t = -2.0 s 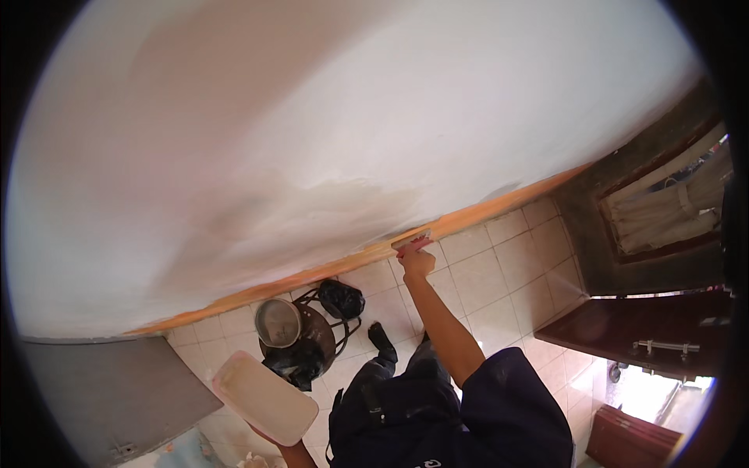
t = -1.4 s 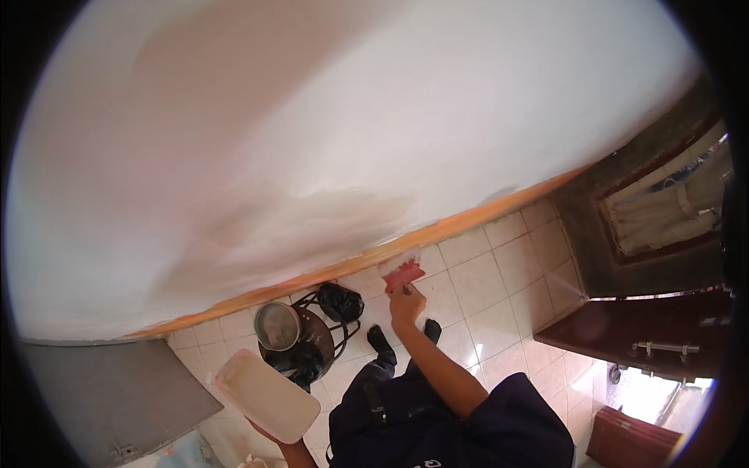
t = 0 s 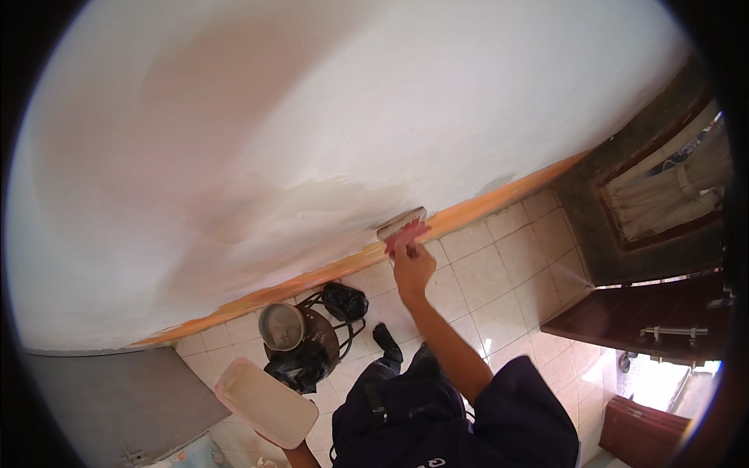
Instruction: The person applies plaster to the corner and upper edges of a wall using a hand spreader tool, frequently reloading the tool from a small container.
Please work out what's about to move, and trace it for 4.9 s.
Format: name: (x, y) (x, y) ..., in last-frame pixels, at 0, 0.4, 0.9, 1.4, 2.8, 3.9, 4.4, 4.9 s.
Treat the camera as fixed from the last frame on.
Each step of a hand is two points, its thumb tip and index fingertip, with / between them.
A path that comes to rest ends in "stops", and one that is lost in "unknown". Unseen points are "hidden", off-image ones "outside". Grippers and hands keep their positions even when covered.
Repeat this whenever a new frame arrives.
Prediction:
pink rectangular plaster container: (266, 402) (269, 397) (263, 393) (311, 360) (381, 310) (555, 258) (612, 239) (633, 212)
red plastic spreader: (404, 230) (425, 247) (416, 232) (391, 325) (395, 315) (605, 251) (655, 226) (675, 199)
left hand: (252, 408)/(265, 382) (254, 405)/(267, 378) (249, 400)/(259, 373) (276, 370)/(291, 342) (339, 308)/(367, 282) (529, 251)/(549, 225) (615, 225)/(604, 202) (632, 205)/(626, 190)
right hand: (401, 243)/(400, 250) (424, 250)/(423, 261) (419, 255)/(416, 259) (429, 336)/(422, 331) (407, 339)/(413, 332) (612, 268)/(610, 263) (657, 244)/(656, 236) (677, 207)/(677, 207)

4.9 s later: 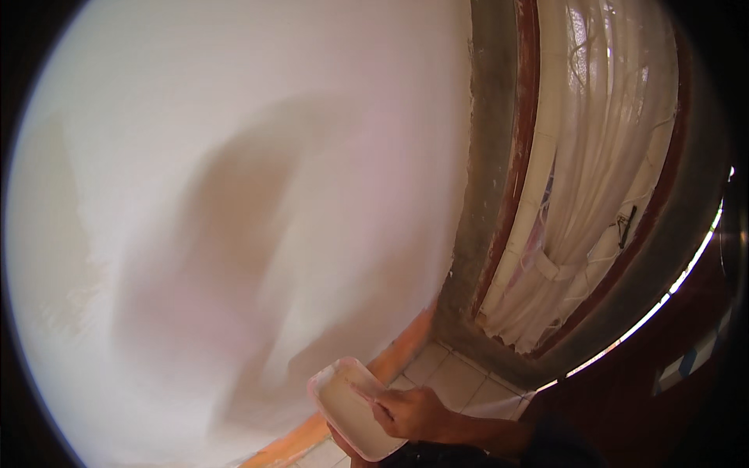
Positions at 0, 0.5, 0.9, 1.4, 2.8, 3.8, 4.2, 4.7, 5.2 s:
pink rectangular plaster container: (353, 409) (385, 373) (419, 334) (431, 323) (417, 353) (406, 392) (402, 391) (397, 392) (397, 396)
red plastic spreader: (365, 395) (402, 344) (440, 287) (450, 284) (457, 297) (443, 302) (438, 290) (456, 307) (438, 296)
left hand: (329, 409)/(345, 387) (358, 376)/(374, 356) (396, 334)/(407, 317) (408, 322)/(419, 309) (392, 359)/(402, 346) (385, 401)/(390, 388) (384, 400)/(389, 387) stops
right hand: (378, 402)/(383, 400) (413, 354)/(419, 353) (455, 295)/(461, 295) (477, 291)/(480, 286) (463, 309)/(463, 307) (441, 303)/(440, 303) (437, 290)/(437, 291) (456, 311)/(457, 312) (436, 298)/(436, 302)

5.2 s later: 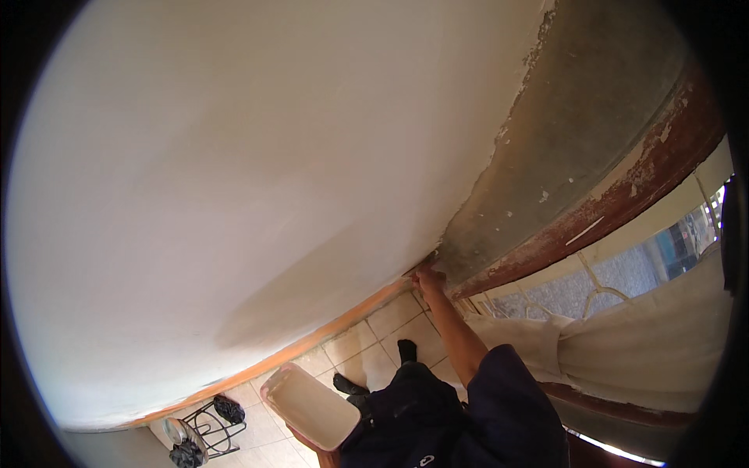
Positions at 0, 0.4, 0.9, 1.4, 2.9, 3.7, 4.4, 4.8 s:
pink rectangular plaster container: (310, 406) (309, 403) (306, 399) (307, 405) (356, 370) (351, 362) (351, 361) (335, 373)
red plastic spreader: (421, 267) (430, 270) (426, 273) (423, 260) (362, 355) (391, 342) (436, 290) (434, 276)
left hand: (291, 410)/(298, 398) (290, 405)/(299, 394) (284, 404)/(298, 386) (283, 407)/(297, 390) (321, 362)/(341, 345) (323, 353)/(341, 336) (322, 361)/(339, 344) (307, 373)/(321, 356)
right hand: (418, 268)/(417, 274) (431, 286)/(431, 287) (426, 278)/(426, 278) (420, 262)/(418, 266) (377, 367)/(385, 368) (412, 351)/(415, 355) (443, 304)/(443, 299) (436, 281)/(437, 282)

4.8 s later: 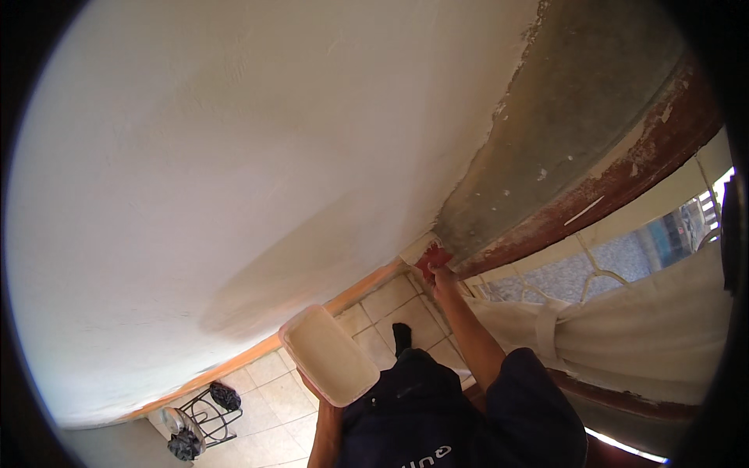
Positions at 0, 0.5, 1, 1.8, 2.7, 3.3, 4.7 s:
pink rectangular plaster container: (329, 356) (324, 356) (320, 360) (316, 365) (318, 370) (318, 365) (327, 364)
red plastic spreader: (427, 257) (423, 234) (437, 273) (425, 232) (418, 239) (439, 267) (362, 354)
left hand: (300, 357)/(314, 339) (297, 359)/(309, 341) (294, 364)/(304, 347) (288, 374)/(297, 357) (290, 377)/(300, 358) (291, 371)/(301, 354) (301, 361)/(318, 338)
right hand: (429, 263)/(430, 264) (421, 233)/(423, 234) (439, 279)/(442, 276) (428, 230)/(427, 231) (422, 240)/(421, 243) (441, 278)/(445, 274) (386, 364)/(386, 354)

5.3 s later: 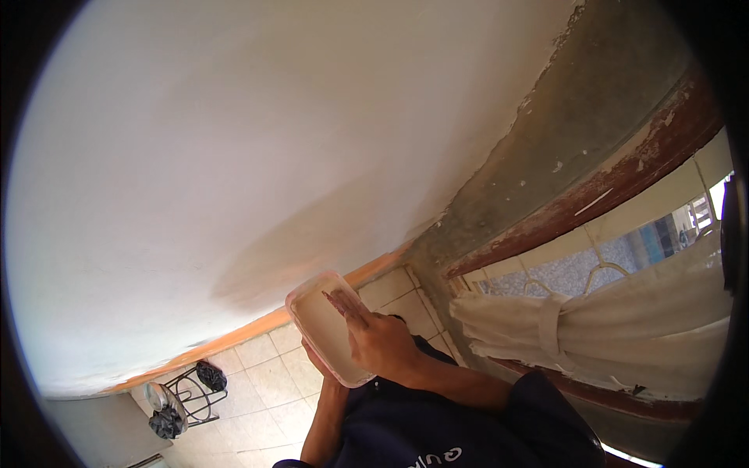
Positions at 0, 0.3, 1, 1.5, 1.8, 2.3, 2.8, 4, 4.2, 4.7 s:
pink rectangular plaster container: (331, 329) (324, 328) (349, 332) (338, 332) (340, 333) (342, 333) (341, 333) (349, 329) stops
red plastic spreader: (345, 307) (333, 313) (355, 297) (331, 331) (351, 321) (360, 319) (346, 320) (356, 324) (365, 322) (374, 317)
left hand: (306, 331)/(322, 304) (320, 325)/(319, 308) (313, 327)/(335, 306) (305, 330)/(322, 303) (305, 327)/(326, 303) (304, 330)/(329, 303) (313, 324)/(328, 306) (305, 328)/(329, 307) stops
right hand: (351, 330)/(341, 303) (358, 336)/(354, 322) (370, 318)/(368, 305) (353, 346)/(349, 335) (377, 332)/(380, 322) (379, 336)/(382, 326) (376, 342)/(377, 332) (398, 336)/(401, 335) (398, 334)/(403, 332) (404, 327)/(413, 326)

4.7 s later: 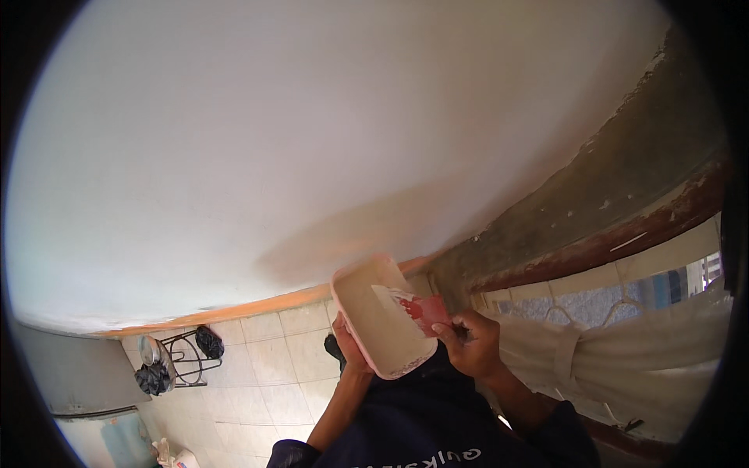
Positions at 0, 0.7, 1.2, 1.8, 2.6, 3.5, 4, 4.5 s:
pink rectangular plaster container: (383, 317) (385, 318) (387, 319) (384, 317) (333, 335) (315, 332) stops
red plastic spreader: (414, 310) (418, 309) (410, 318) (423, 310) (454, 282) (452, 247) (480, 219) (457, 265)
left hand: (339, 309)/(368, 290) (347, 305)/(378, 290) (352, 306)/(375, 294) (348, 306)/(378, 290) (297, 323)/(317, 317) (276, 323)/(301, 310) (282, 322)/(303, 312) (280, 329)/(301, 315)
right hand: (441, 325)/(449, 325) (447, 322)/(452, 318) (443, 327)/(448, 323) (443, 326)/(446, 313) (463, 301)/(470, 287) (464, 245)/(469, 237) (489, 220)/(496, 209) (462, 272)/(466, 265)

